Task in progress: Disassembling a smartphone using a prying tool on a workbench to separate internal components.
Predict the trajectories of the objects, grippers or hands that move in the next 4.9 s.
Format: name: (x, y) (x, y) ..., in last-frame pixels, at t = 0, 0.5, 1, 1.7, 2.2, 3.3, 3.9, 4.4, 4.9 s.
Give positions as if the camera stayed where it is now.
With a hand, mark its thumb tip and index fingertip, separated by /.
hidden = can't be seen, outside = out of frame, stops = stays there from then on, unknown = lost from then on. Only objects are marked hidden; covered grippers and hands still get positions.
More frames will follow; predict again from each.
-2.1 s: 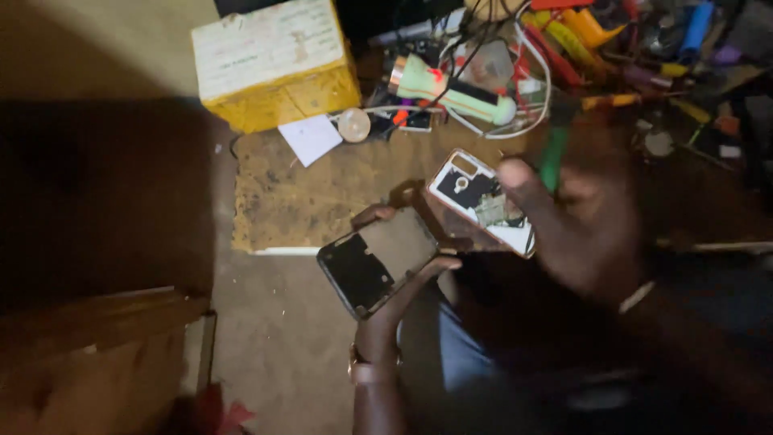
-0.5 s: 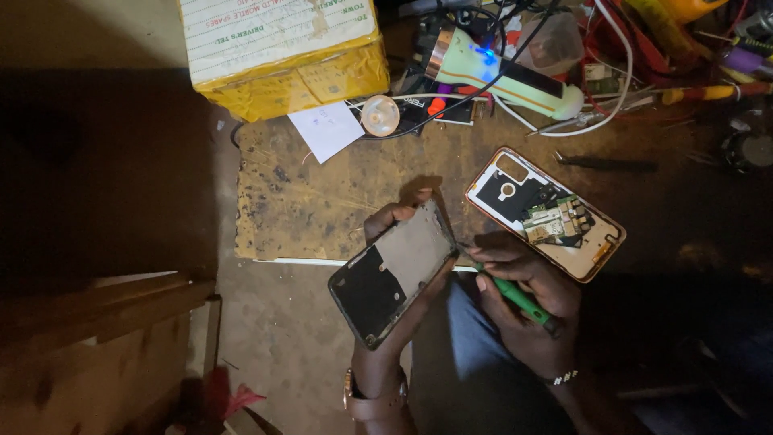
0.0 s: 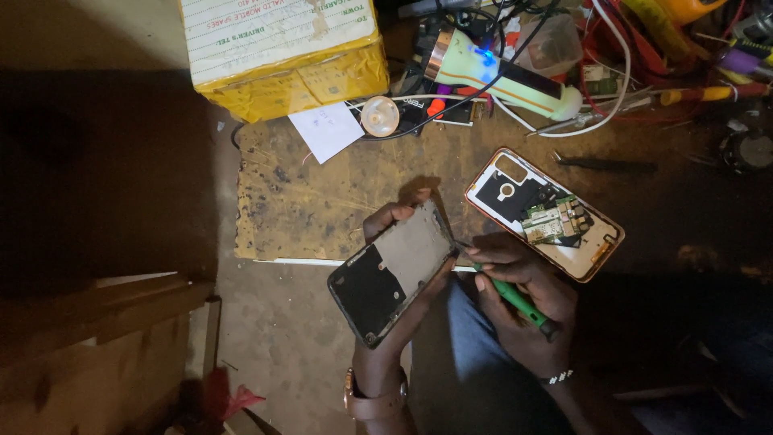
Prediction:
green-handled prying tool: (513, 297) (519, 302) (519, 304) (519, 308) (518, 305) (517, 297) (516, 297) (522, 298) (537, 290)
left hand: (452, 256)/(410, 215) (459, 257)/(408, 211) (464, 253)/(414, 207) (469, 254)/(419, 206) (468, 256)/(419, 208) (455, 255)/(408, 212) (453, 253)/(410, 210) (452, 262)/(408, 213) (455, 285)/(413, 223)
right hand: (478, 273)/(486, 276) (484, 277)/(489, 276) (485, 276)/(487, 276) (487, 279)/(489, 278) (485, 275)/(486, 275) (478, 278)/(482, 277) (475, 271)/(480, 276) (483, 273)/(493, 277) (494, 274)/(495, 272)

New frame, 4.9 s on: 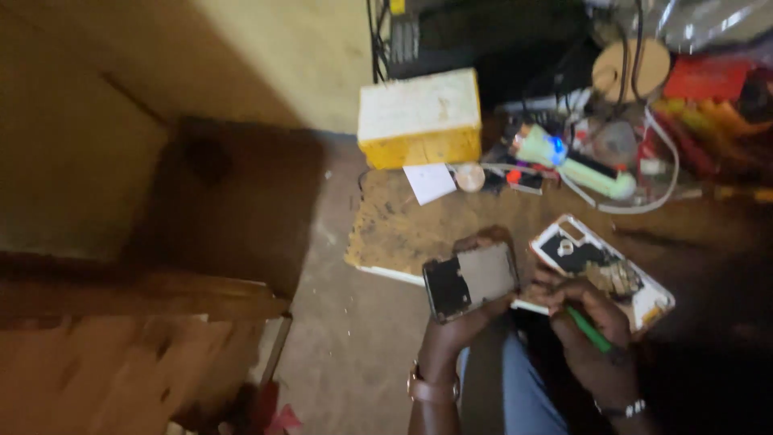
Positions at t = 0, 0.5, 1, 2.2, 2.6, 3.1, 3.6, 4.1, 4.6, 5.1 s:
gray and black smartphone frame: (471, 280) (471, 286) (656, 339) outside (562, 434) outside (565, 433) (571, 422) (561, 417) (546, 393)
green-handled prying tool: (586, 327) (595, 329) hidden (578, 368) (586, 361) (578, 357) (582, 360) (588, 354) (599, 377) (583, 344)
left hand: (516, 295)/(490, 246) (532, 296)/(490, 242) (556, 313)/(509, 254) outside/(589, 403) outside/(610, 422) outside/(621, 424) outside/(625, 421) outside/(614, 422) outside/(620, 400) outside/(588, 384)
right hand: (550, 308)/(550, 305) (561, 299)/(559, 298) (590, 279)/(573, 274) (558, 390)/(548, 309) (571, 387)/(543, 334) (570, 389)/(561, 361) (555, 390)/(543, 349) (557, 384)/(561, 352) (573, 411)/(554, 346) (558, 390)/(552, 314)

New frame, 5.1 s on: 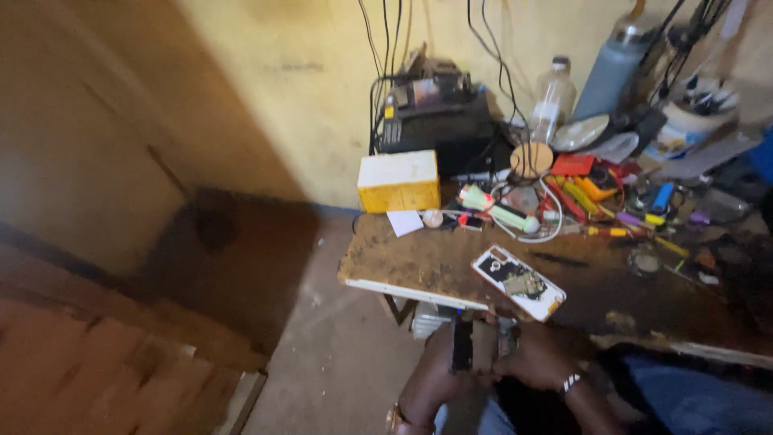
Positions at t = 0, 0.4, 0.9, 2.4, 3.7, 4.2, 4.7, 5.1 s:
gray and black smartphone frame: (475, 344) (463, 347) (440, 344) (452, 333) (480, 277) (435, 280) (428, 279) (424, 279)
green-handled prying tool: (510, 336) (525, 347) (539, 341) (509, 362) (516, 327) (510, 318) (521, 318) (492, 314)
left hand: (501, 380)/(500, 335) (495, 383)/(485, 323) (489, 383)/(470, 317) (481, 387)/(474, 359) (420, 292)/(432, 265) (457, 304)/(449, 266) (451, 293)/(436, 259) (449, 291)/(437, 261)
right hand: (495, 373)/(488, 316) (502, 374)/(508, 368) (504, 369)/(508, 369) (482, 392)/(463, 320) (478, 332)/(493, 289) (470, 315)/(487, 282) (500, 288)/(490, 296) (472, 304)/(474, 295)

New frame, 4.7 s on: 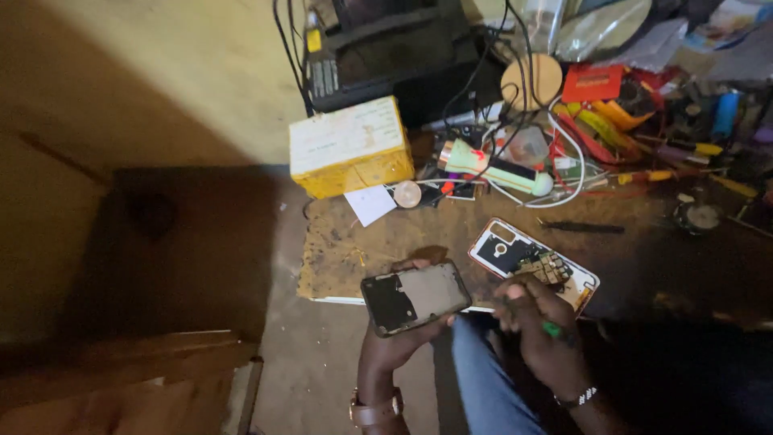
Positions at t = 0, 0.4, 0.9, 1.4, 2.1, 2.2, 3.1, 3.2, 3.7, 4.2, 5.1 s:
green-handled prying tool: (547, 326) (508, 327) (511, 333) (510, 334) (507, 341) (507, 342) (501, 339) (500, 339) (497, 338) (497, 339) (491, 318)
right hand: (514, 288)/(500, 296) (479, 315)/(480, 302) (486, 318)/(483, 313) (486, 318)/(484, 314) (482, 315)/(483, 318) (485, 313)/(482, 318) (483, 314)/(479, 318) (480, 314)/(479, 318) (476, 311)/(474, 310) (476, 312)/(476, 313) (471, 304)/(471, 303)

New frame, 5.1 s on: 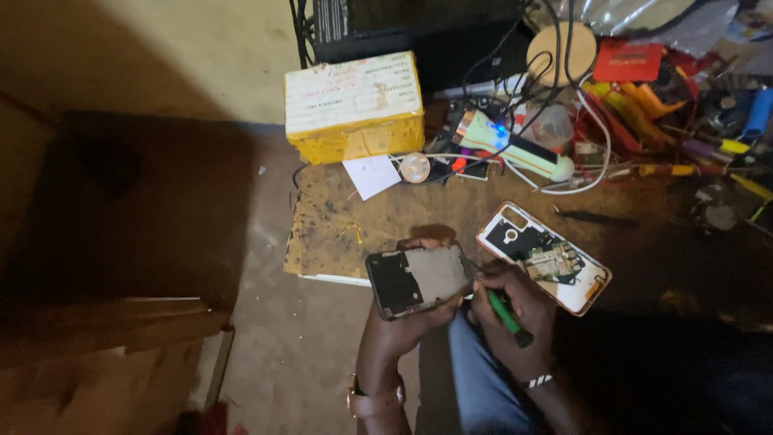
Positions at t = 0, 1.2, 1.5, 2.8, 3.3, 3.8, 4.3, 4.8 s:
green-handled prying tool: (501, 311) (511, 335) (503, 314) (498, 294) (504, 302) (500, 296) stops
right hand: (480, 294)/(480, 293) (485, 313)/(487, 314) (479, 292)/(483, 290) (475, 278)/(479, 275) (477, 283)/(482, 283) (475, 278)/(480, 279) (473, 271)/(477, 268) (471, 273)/(474, 267)

